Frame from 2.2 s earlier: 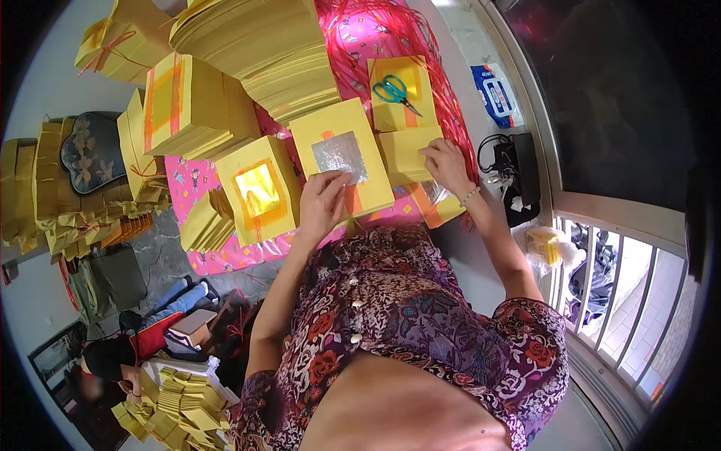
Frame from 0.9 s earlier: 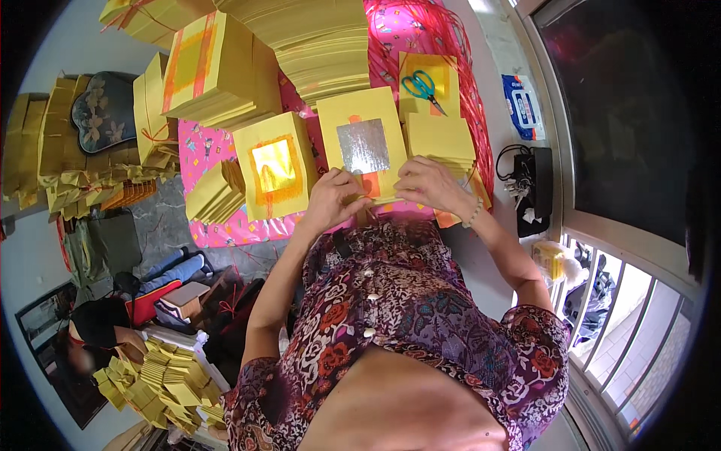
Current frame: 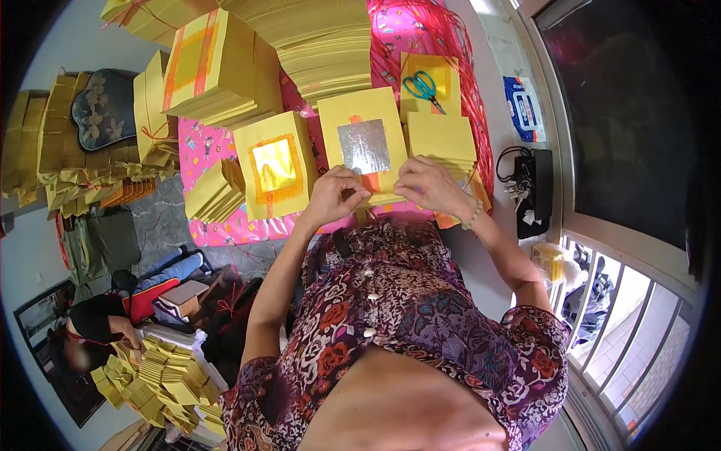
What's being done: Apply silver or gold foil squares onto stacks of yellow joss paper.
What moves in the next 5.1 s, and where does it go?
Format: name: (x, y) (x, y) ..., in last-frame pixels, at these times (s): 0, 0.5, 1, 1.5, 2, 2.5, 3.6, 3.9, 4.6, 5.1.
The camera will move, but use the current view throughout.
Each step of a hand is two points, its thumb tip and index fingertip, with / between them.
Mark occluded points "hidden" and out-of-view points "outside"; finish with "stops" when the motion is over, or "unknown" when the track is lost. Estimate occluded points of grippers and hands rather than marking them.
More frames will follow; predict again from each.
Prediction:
silver-foil yellow joss paper sheets: (364, 147) (364, 145) (363, 141) (362, 142) (363, 142) (363, 140) (360, 117) stops
left hand: (366, 197)/(362, 193) (369, 195)/(363, 186) (363, 182)/(362, 171) (362, 183)/(363, 176) (363, 184)/(364, 176) (371, 196)/(367, 180) (380, 162)/(373, 122) (383, 161)/(374, 121) stops
right hand: (401, 195)/(404, 188) (399, 186)/(403, 181) (407, 203)/(415, 181) (408, 199)/(413, 185) (410, 195)/(413, 183) (405, 182)/(410, 173) (370, 92)/(374, 88) (361, 97)/(362, 92) (358, 102)/(354, 93) (356, 103)/(353, 95)

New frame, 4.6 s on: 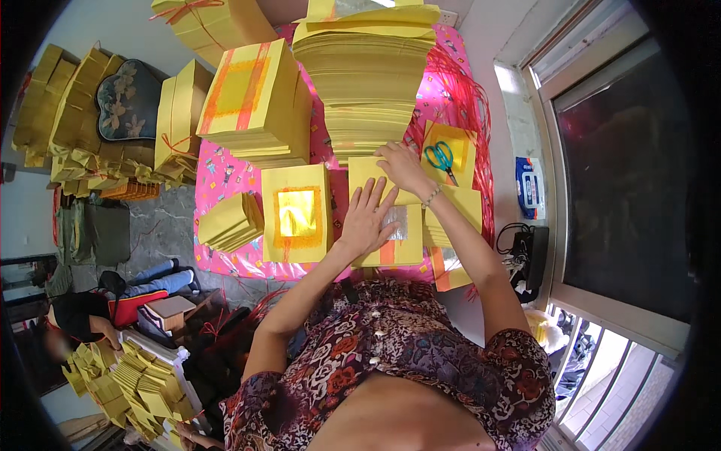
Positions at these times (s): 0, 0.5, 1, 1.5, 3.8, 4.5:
silver-foil yellow joss paper sheets: (384, 180) (383, 181) (385, 181) (385, 182) (440, 209) hidden
left hand: (397, 225)/(395, 187) (398, 229)/(394, 190) (398, 233)/(395, 189) (391, 233)/(386, 188) (424, 233)/(431, 226) (426, 241)/(433, 224)
right hand: (381, 164)/(378, 155) (379, 165)/(377, 156) (400, 200)/(407, 197) (399, 201)/(406, 199) (458, 224)/(471, 208) (448, 228)/(447, 222)

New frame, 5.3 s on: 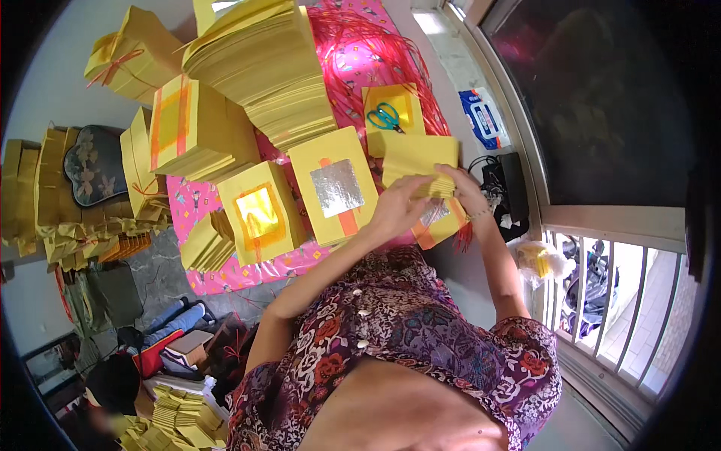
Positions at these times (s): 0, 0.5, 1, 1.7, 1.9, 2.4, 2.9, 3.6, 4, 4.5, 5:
stack of folded yellow joss paper: (420, 165) (358, 140) (330, 159) (340, 184) (339, 186) (333, 188) (335, 183) (338, 183) (339, 185) (318, 166) (291, 175)
left hand: (427, 202)/(427, 175) (369, 159)/(313, 146) (344, 184)/(301, 142) (361, 212)/(314, 158) (361, 215)/(316, 159) (364, 215)/(318, 158) (364, 213)/(319, 159) (365, 216)/(321, 159) (363, 213)/(321, 159) (334, 181)/(301, 158) (282, 178)/(282, 170)
right hand: (435, 169)/(429, 164) (384, 168)/(385, 153) (394, 134)/(378, 120) (394, 141)/(369, 123) (334, 213)/(325, 145) (332, 231)/(313, 165) (357, 223)/(344, 202) (350, 218)/(335, 188) (347, 214)/(332, 177) (391, 158)/(390, 150) (379, 231)/(372, 211)

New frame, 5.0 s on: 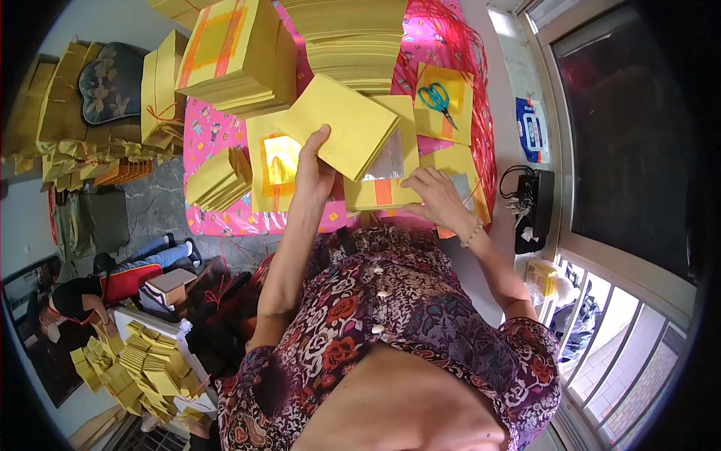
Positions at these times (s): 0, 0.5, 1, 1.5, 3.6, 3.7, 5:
stack of folded yellow joss paper: (340, 126) (280, 158) (280, 154) (276, 150) stops
left hand: (325, 128)/(324, 120) (272, 159)/(272, 152) (271, 152)/(263, 149) (264, 152)/(229, 168) (358, 204)/(375, 183) stops
right hand: (408, 209)/(407, 187) (410, 208)/(407, 185) (409, 207)/(408, 195) (405, 201)/(407, 196) (413, 205)/(411, 197) (413, 205)/(410, 197) (402, 118)/(406, 95)

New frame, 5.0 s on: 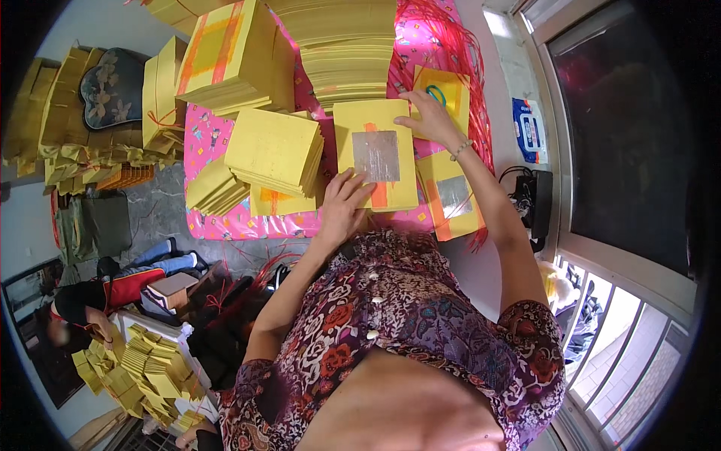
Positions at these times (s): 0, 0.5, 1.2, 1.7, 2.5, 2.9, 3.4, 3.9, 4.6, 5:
silver-foil yellow joss paper sheets: (375, 156) (375, 155) (374, 143) (374, 123) stops
left hand: (360, 210)/(373, 185) (360, 209)/(372, 183) (362, 192)/(373, 171) (388, 179)/(385, 141) unknown
right hand: (398, 121)/(402, 98) (396, 119)/(400, 97) (400, 185)/(395, 172) (387, 103)/(385, 97) (374, 105)/(371, 98) (374, 106)/(371, 100) (374, 106)/(371, 100) (378, 107)/(378, 98) (392, 149)/(401, 148) (388, 151)/(395, 143)

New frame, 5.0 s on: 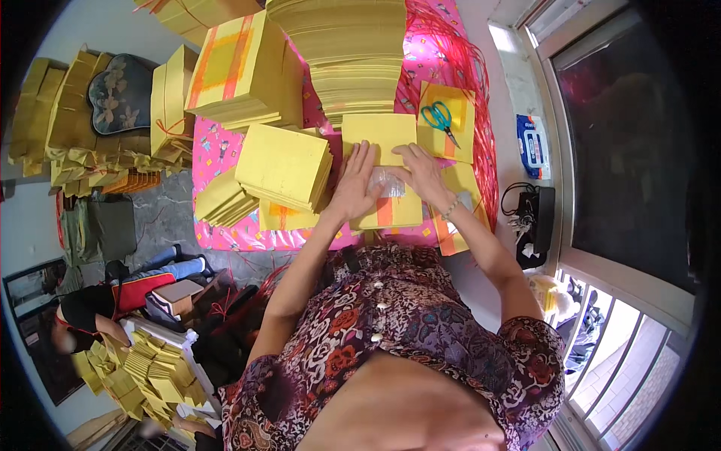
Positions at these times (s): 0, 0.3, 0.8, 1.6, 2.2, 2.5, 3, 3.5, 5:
stack of folded yellow joss paper: (284, 168) (284, 168) (284, 168) (284, 168) (284, 168) (288, 176) (291, 169) (303, 162) (369, 161)
silver-foil yellow joss paper sheets: (380, 140) (380, 133) (385, 124) (288, 156) (292, 163) (295, 163) hidden hidden hidden
left hand: (383, 186)/(373, 147) (380, 181)/(374, 162) (381, 140)/(384, 142) (275, 166)/(263, 165) (275, 174)/(263, 178) (275, 179)/(263, 186) (284, 169)/(279, 166) (287, 159)/(289, 152) (365, 158)/(336, 146)
right hand: (393, 167)/(399, 159) (397, 161)/(397, 150) (409, 145)/(413, 127) (304, 141)/(313, 123) (308, 154)/(319, 136) (305, 156)/(319, 139) (307, 151)/(322, 138) (323, 145)/(326, 134) (387, 156)/(406, 129)

